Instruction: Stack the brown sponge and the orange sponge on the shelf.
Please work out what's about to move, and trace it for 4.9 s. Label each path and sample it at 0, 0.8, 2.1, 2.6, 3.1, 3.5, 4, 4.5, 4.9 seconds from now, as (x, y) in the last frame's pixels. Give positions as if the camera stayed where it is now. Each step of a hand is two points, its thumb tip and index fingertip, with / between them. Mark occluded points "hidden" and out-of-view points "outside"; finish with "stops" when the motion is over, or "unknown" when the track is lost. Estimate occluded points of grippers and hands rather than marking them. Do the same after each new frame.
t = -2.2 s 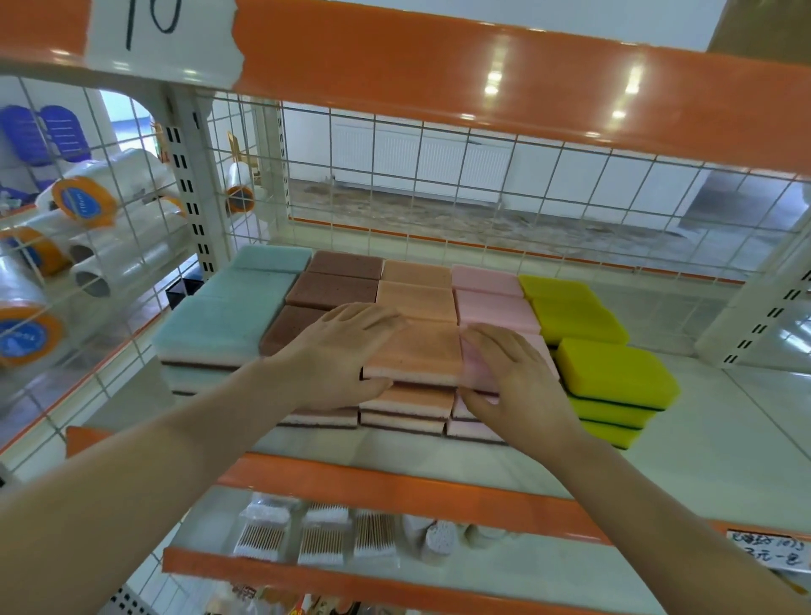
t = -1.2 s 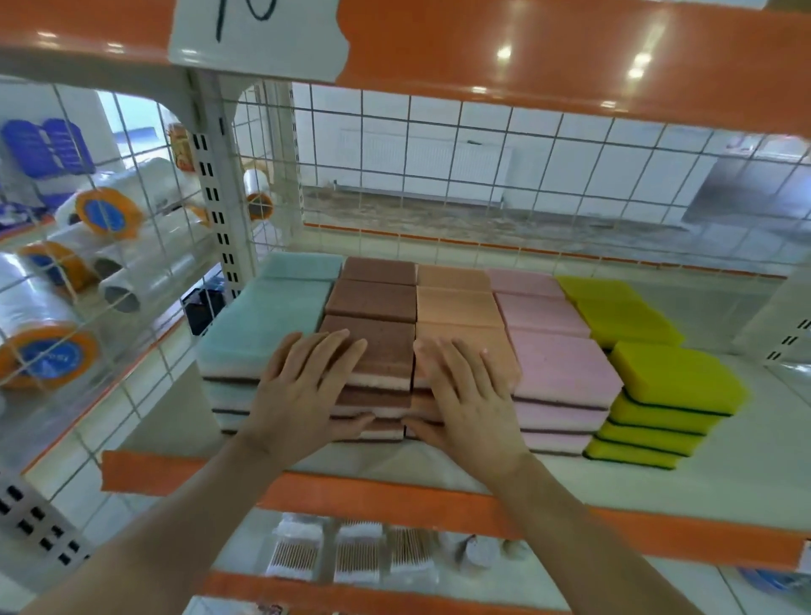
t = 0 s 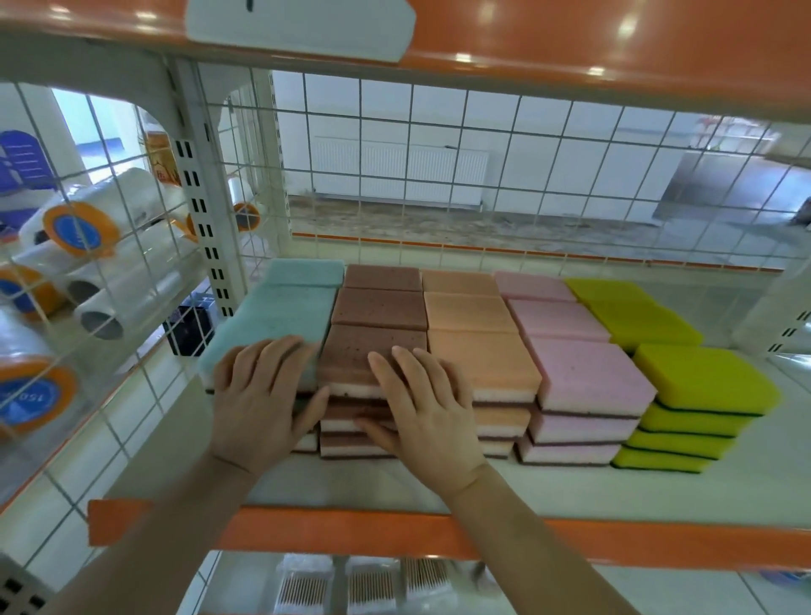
orange sponge: (482, 364) (480, 359) (472, 347) (475, 350) (468, 350) stops
brown sponge stack: (370, 363) (369, 352) (381, 345) stops
light blue sponge stack: (262, 355) (268, 346) (275, 336) stops
pink sponge stack: (589, 378) (589, 378) (589, 378) (582, 374) (569, 359) (571, 357) (566, 362) stops
yellow sponge stack: (703, 383) (703, 383) (703, 383) (703, 383) (703, 383) (703, 383) (706, 382) (684, 378) (676, 373)
left hand: (327, 371)/(308, 339) (343, 367)/(324, 334) (401, 357)/(385, 329) (500, 358)/(479, 329) (495, 361)/(473, 335) (501, 362)/(480, 335) (578, 376)/(564, 355) (564, 374)/(556, 344) (564, 375)/(552, 347)
right hand: (358, 403)/(381, 349) (359, 392)/(378, 340) (448, 367)/(454, 333) (551, 385)/(571, 349) (532, 359)/(543, 335) (535, 369)/(548, 339) (673, 377)/(672, 352) (645, 370)/(634, 355) (633, 363)/(633, 346)

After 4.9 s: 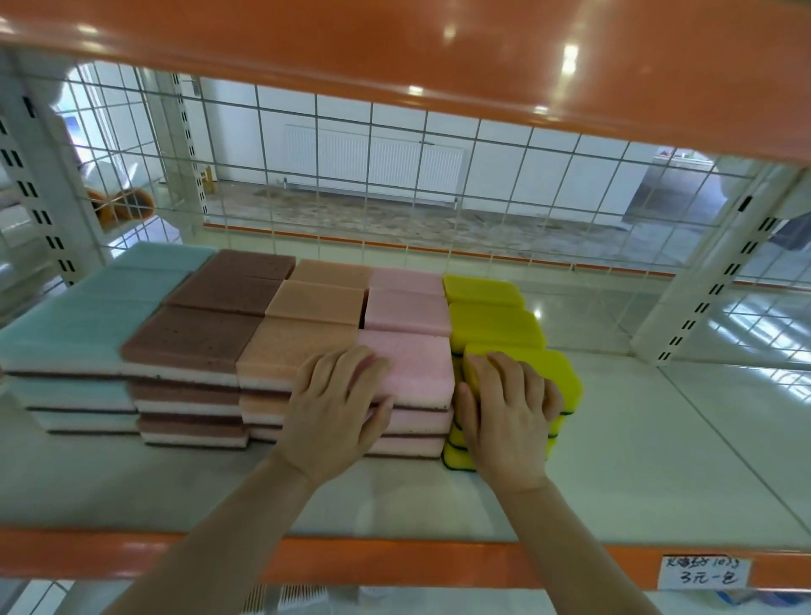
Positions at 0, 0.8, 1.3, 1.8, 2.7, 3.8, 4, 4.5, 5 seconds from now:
left hand: (390, 384)/(384, 354) (403, 398)/(386, 353) (411, 433)/(403, 359) (404, 442)/(397, 359) (422, 432)/(417, 354) (457, 429)/(448, 366) (464, 423)/(461, 356) (439, 428)/(423, 368) (431, 415)/(433, 336)
right hand: (469, 373)/(480, 354) (475, 383)/(489, 359) (477, 445)/(510, 375) (469, 448)/(496, 378) (488, 422)/(516, 370) (525, 417)/(556, 377) (534, 422)/(557, 379) (529, 416)/(549, 382) (526, 438)/(548, 383)

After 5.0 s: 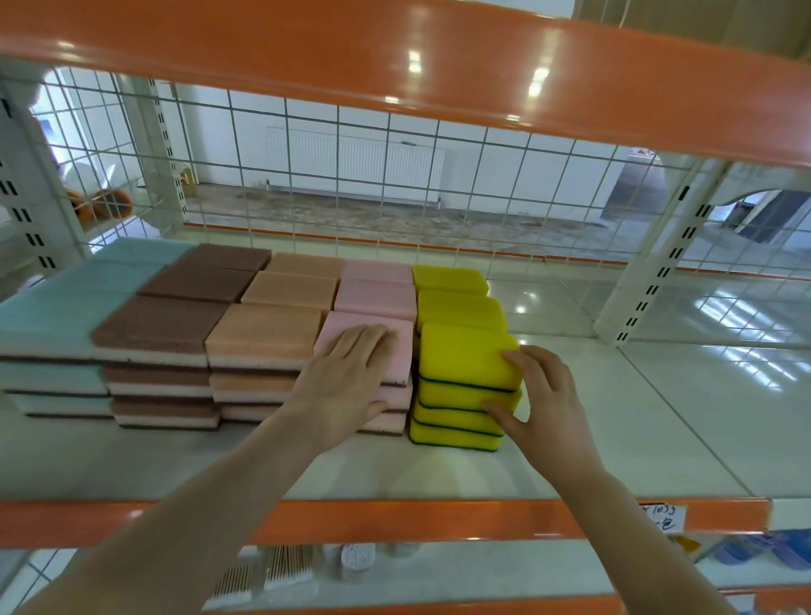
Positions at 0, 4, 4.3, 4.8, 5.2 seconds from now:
orange sponge: (265, 336) (272, 336) (274, 341) (284, 336) (267, 334)
brown sponge stack: (160, 334) (176, 334) (172, 335) (182, 330) (165, 330)
left hand: (399, 389)/(400, 317) (186, 384)/(196, 273) (196, 383)/(200, 270) (208, 375)/(205, 271) (147, 378)/(135, 256)
right hand: (486, 407)/(505, 357) (250, 393)/(271, 281) (252, 391)/(270, 283) (260, 381)/(272, 279) (175, 380)/(201, 265)

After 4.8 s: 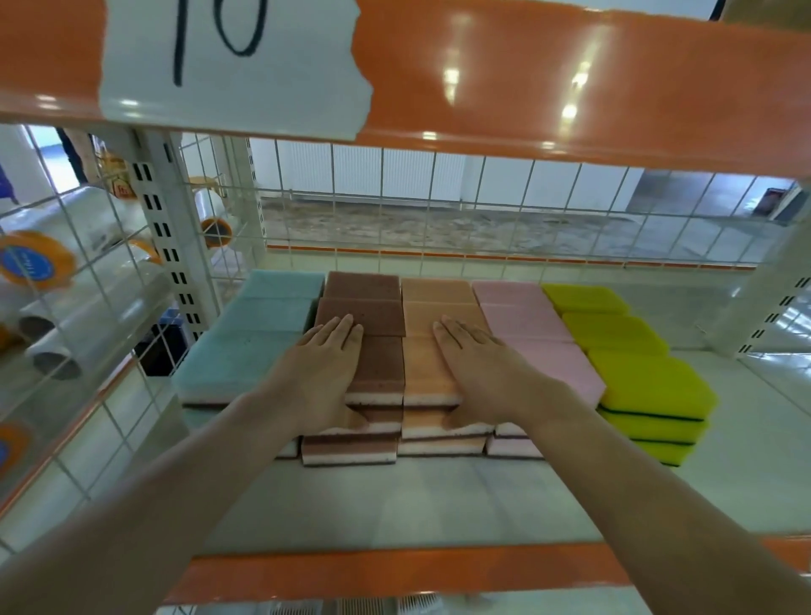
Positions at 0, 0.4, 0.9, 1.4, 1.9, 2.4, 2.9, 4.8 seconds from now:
left hand: (380, 413)/(363, 306) (329, 420)/(300, 295) (289, 432)/(270, 309) (305, 421)/(275, 302) (300, 422)/(269, 303) (306, 416)/(275, 298) (324, 426)/(308, 304) unknown
right hand: (434, 419)/(431, 312) (367, 424)/(374, 302) (341, 427)/(350, 312) (348, 419)/(349, 305) (349, 425)/(343, 310) (347, 413)/(338, 306) (408, 427)/(413, 309) unknown

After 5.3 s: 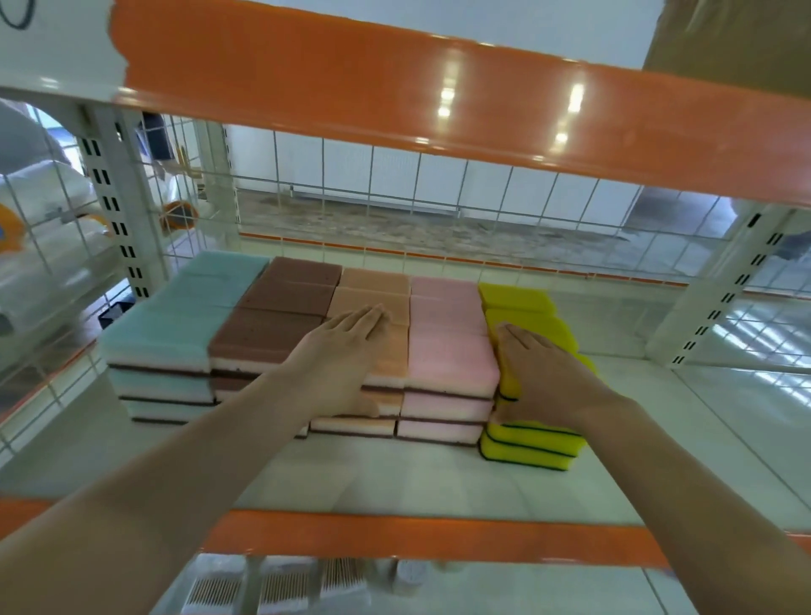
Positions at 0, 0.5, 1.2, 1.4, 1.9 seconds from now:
right hand: (478, 413)/(490, 313) (522, 423)/(533, 322) (508, 425)/(512, 323) (493, 419)/(492, 319) (462, 413)/(456, 334)

